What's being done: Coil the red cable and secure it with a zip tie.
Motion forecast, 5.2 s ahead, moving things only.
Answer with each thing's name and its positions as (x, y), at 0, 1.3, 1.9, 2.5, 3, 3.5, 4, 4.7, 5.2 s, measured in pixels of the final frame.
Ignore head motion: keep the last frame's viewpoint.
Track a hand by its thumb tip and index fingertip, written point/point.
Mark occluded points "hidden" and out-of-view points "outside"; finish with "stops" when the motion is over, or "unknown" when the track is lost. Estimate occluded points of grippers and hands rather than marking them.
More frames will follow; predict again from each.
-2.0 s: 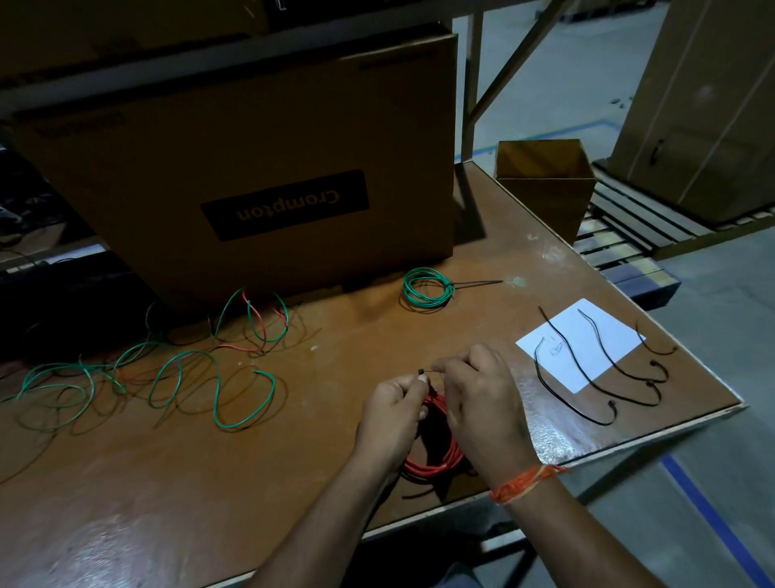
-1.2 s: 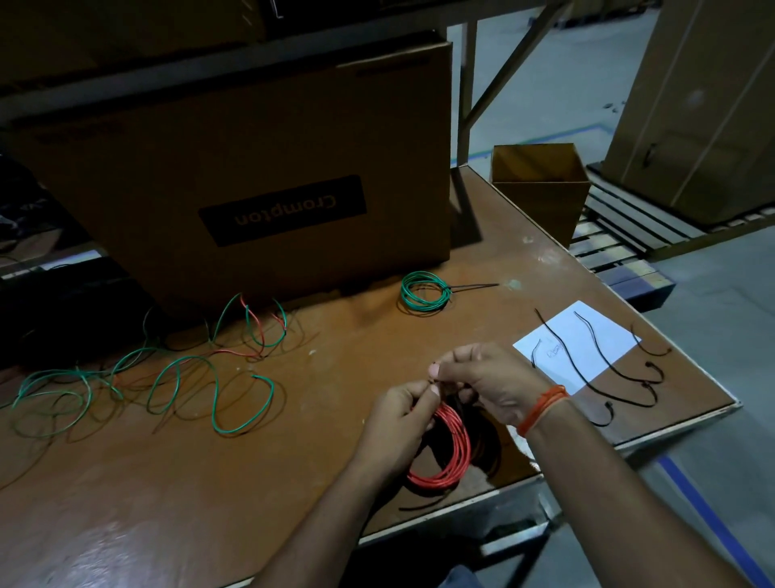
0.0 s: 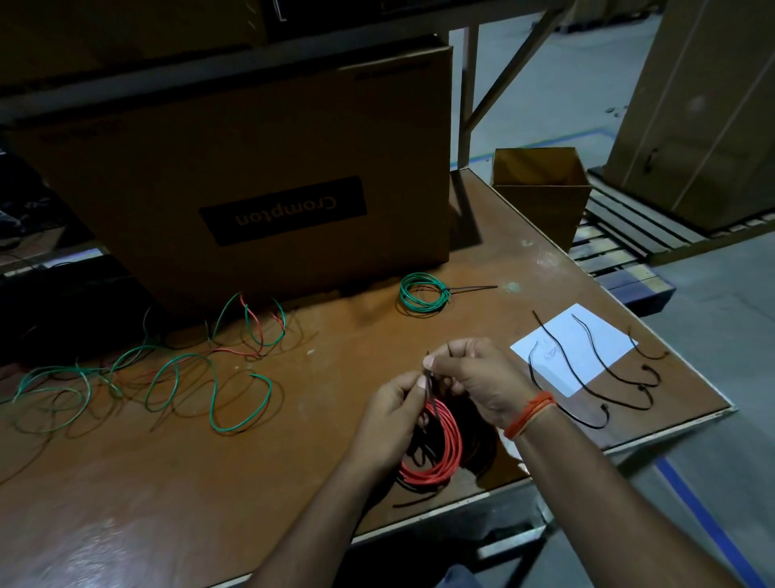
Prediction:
coiled red cable: (431, 444) (421, 426) (423, 420) (437, 348) (465, 340) (466, 339) (471, 339) (457, 335) (459, 338)
black zip tie: (429, 378) (421, 357) (427, 302) (394, 315) (395, 328) (395, 328) (395, 328) (389, 320) (381, 328)
left hand: (428, 373)/(439, 403) (418, 376)/(425, 399) (420, 353)/(421, 392) (405, 332)/(425, 339) (426, 346)/(412, 344) (424, 349)/(410, 335) (487, 362)/(462, 304) (476, 362)/(451, 297) (483, 355)/(453, 303)
right hand: (424, 362)/(431, 369) (418, 331)/(418, 341) (419, 329)/(414, 324) (444, 333)/(459, 322) (484, 320)/(486, 315) (494, 326)/(510, 314) (488, 315)/(488, 320) (483, 328)/(480, 331) (466, 327)/(479, 339)

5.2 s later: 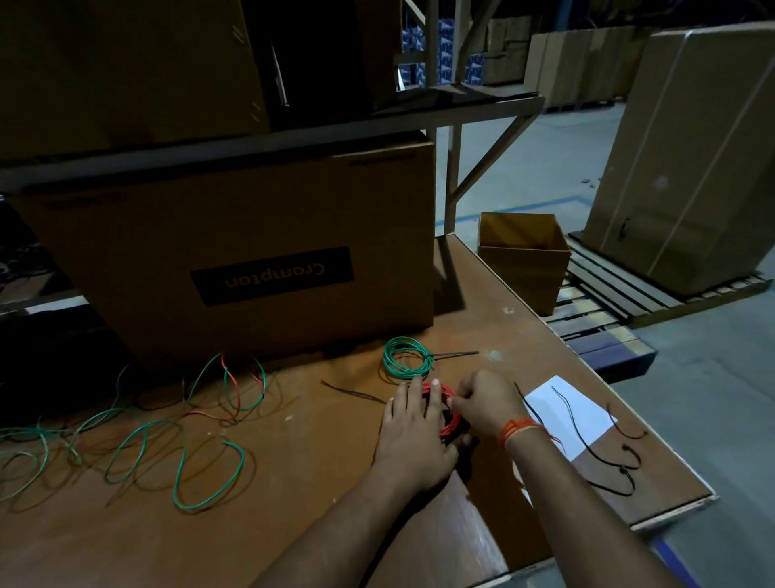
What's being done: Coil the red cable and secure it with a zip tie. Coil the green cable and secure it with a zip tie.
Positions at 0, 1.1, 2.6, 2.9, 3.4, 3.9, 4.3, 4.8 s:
long green cable: (126, 451) (126, 451) (57, 465) (58, 539) outside outside outside outside
left hand: (465, 429)/(435, 372) (415, 418)/(377, 379) (120, 550)/(133, 531) outside outside outside outside outside
right hand: (448, 398)/(461, 411) (490, 383)/(485, 368) (175, 565)/(154, 561) (178, 585)/outside outside outside outside outside

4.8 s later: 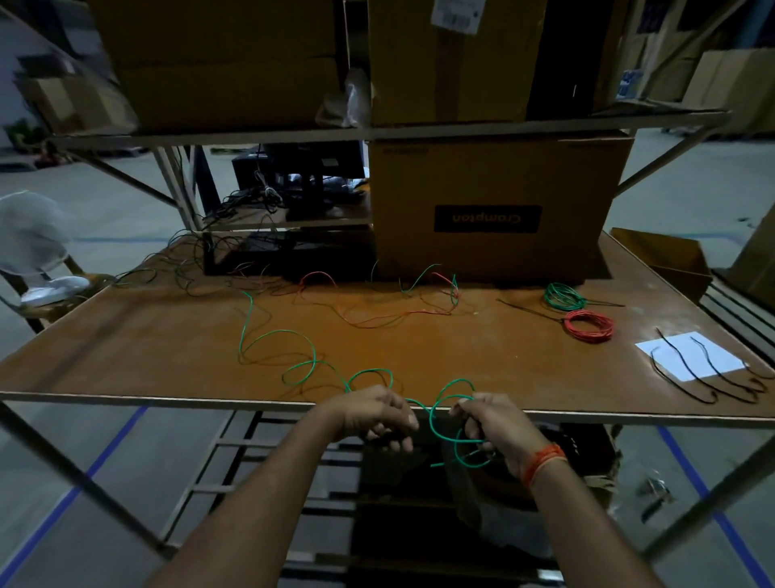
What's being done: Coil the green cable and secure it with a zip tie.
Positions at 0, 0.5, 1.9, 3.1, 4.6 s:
long green cable: (431, 410) (446, 386) (417, 412) (417, 401) (430, 367)
left hand: (414, 428)/(414, 432) (388, 369)/(386, 379) (350, 354)/(358, 358) (235, 360)/(228, 352) (422, 370)/(427, 378)
right hand: (462, 400)/(452, 416) (497, 355)/(478, 375) (473, 329)/(450, 353) (446, 344)/(426, 370) (431, 372)/(425, 393)

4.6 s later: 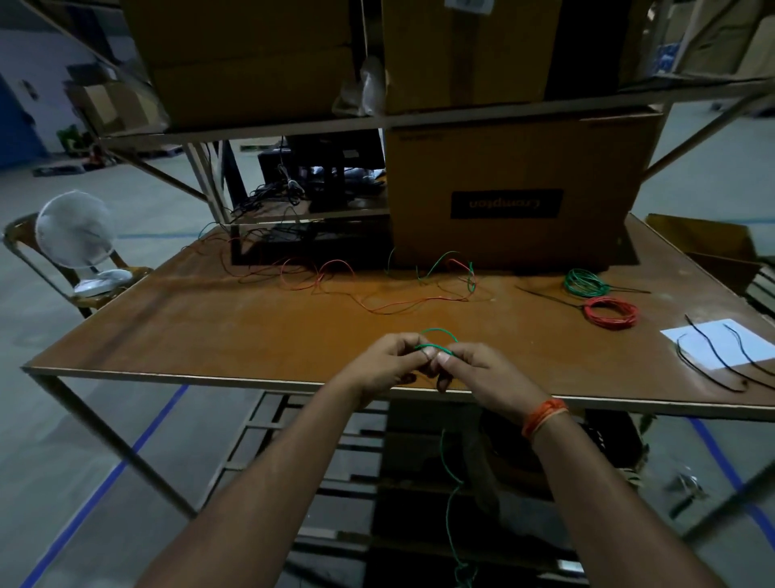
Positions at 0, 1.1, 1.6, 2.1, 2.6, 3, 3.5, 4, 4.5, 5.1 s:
long green cable: (437, 347) (429, 312) (430, 294) (417, 297) (429, 303) (437, 297) (428, 317) (465, 328) (457, 346) (411, 289)
left hand: (430, 350)/(435, 359) (391, 299)/(402, 311) (381, 281)/(392, 302) (409, 272)/(419, 303) (388, 271)/(443, 313) (404, 268)/(426, 263) (410, 252)/(430, 252) (447, 305)/(447, 321) (447, 310)/(468, 340) (376, 273)/(371, 273)
right hand: (438, 351)/(432, 373) (472, 353)/(469, 348) (509, 328)/(491, 340) (434, 295)/(425, 290) (459, 304)/(445, 309) (447, 324)/(439, 335) (468, 377)/(468, 382) (484, 304)/(476, 296) (467, 318)/(464, 335) (477, 360)/(478, 345)

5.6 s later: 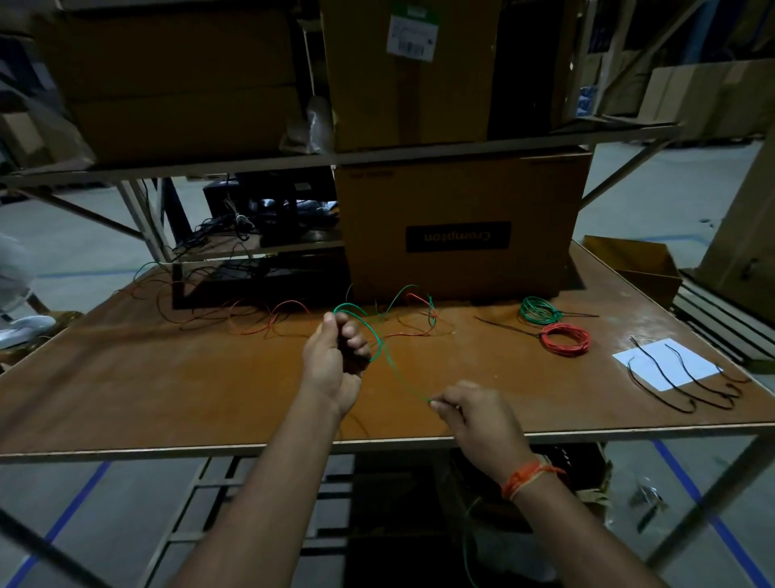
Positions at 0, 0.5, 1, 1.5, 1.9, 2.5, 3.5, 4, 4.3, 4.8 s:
long green cable: (363, 333) (420, 383) (431, 396) (355, 332) (371, 351) (414, 389) (449, 362) (448, 345) (407, 303) (408, 308)
left hand: (331, 314)/(347, 322) (409, 346)/(419, 378) (409, 356)/(416, 382) (319, 319)/(312, 327) (345, 321)/(362, 338) (406, 346)/(413, 380) (429, 322)/(433, 354) (425, 308)/(434, 338) unknown
right hand: (435, 399)/(433, 405) (429, 346)/(431, 352) (438, 352)/(430, 359) (445, 421)/(449, 410) (421, 414)/(419, 411) (425, 356)/(429, 352) (481, 464)/(483, 476) (481, 458)/(485, 475) (469, 459)/(465, 472) (457, 370)/(450, 384)

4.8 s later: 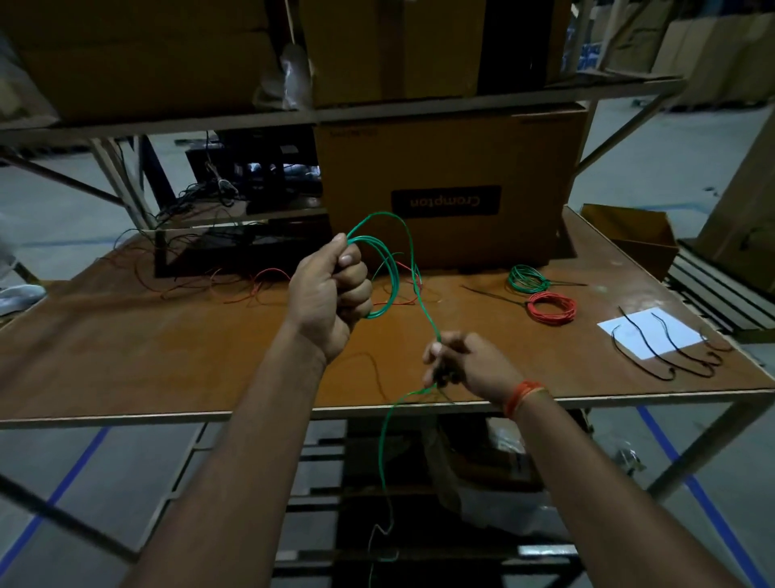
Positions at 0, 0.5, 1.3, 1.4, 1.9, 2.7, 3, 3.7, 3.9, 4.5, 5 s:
long green cable: (380, 274) (370, 284) (393, 304) (403, 312) (326, 283) (387, 365) (367, 334) (336, 349) (365, 372) (351, 338) (372, 361)
left hand: (338, 240)/(344, 267) (328, 253)/(335, 279) (371, 260)/(363, 291) (389, 263)/(374, 295) (282, 254)/(285, 267) (380, 314)/(377, 352) (330, 295)/(323, 317) (317, 303)/(337, 323) (357, 328)/(363, 360) (323, 300)/(329, 322) (363, 322)/(383, 349)
right hand: (432, 338)/(425, 353) (431, 301)/(429, 317) (421, 320)/(427, 239) (401, 330)/(387, 261) (433, 347)/(436, 343) (394, 329)/(391, 323) (412, 354)/(409, 357) (377, 398)/(367, 392) (389, 353)/(386, 345) (407, 368)/(399, 373) (417, 365)/(405, 363)

